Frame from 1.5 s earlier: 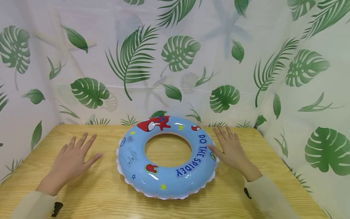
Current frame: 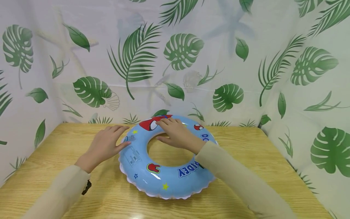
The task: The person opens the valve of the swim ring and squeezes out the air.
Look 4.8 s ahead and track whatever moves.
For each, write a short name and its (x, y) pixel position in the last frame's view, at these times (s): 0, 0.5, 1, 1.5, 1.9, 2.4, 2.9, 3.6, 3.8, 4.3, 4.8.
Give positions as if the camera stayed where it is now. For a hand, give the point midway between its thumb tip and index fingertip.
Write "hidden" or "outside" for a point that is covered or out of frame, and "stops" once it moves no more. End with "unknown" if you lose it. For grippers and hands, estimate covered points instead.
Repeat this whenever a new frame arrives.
left hand: (139, 133) (141, 134) (142, 135) (142, 135) (142, 136) (141, 135) (142, 137) (142, 138) stops
right hand: (163, 129) (153, 132) (147, 136) (146, 137) (146, 137) (146, 137) (146, 138) (146, 139) stops

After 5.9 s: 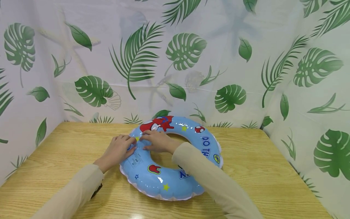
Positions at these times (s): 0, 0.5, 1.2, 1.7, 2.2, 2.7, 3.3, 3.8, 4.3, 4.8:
right hand: (150, 142) (160, 138) (192, 131) (195, 135) (195, 138) unknown

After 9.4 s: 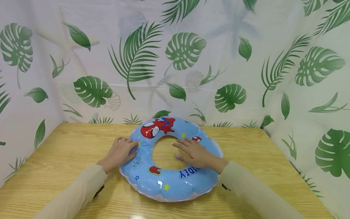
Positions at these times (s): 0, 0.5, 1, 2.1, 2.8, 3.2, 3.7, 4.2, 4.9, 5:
right hand: (180, 147) (165, 175) (165, 191) (162, 191) (162, 192) (154, 185) (150, 185) stops

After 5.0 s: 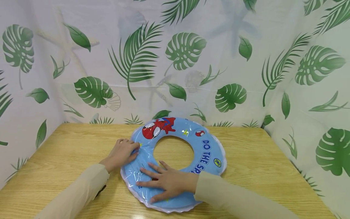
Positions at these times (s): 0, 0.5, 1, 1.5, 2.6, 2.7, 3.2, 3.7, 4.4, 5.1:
left hand: (147, 149) (146, 148) (164, 154) (193, 181) unknown
right hand: (151, 185) (174, 167) (193, 146) (199, 136) (194, 139) stops

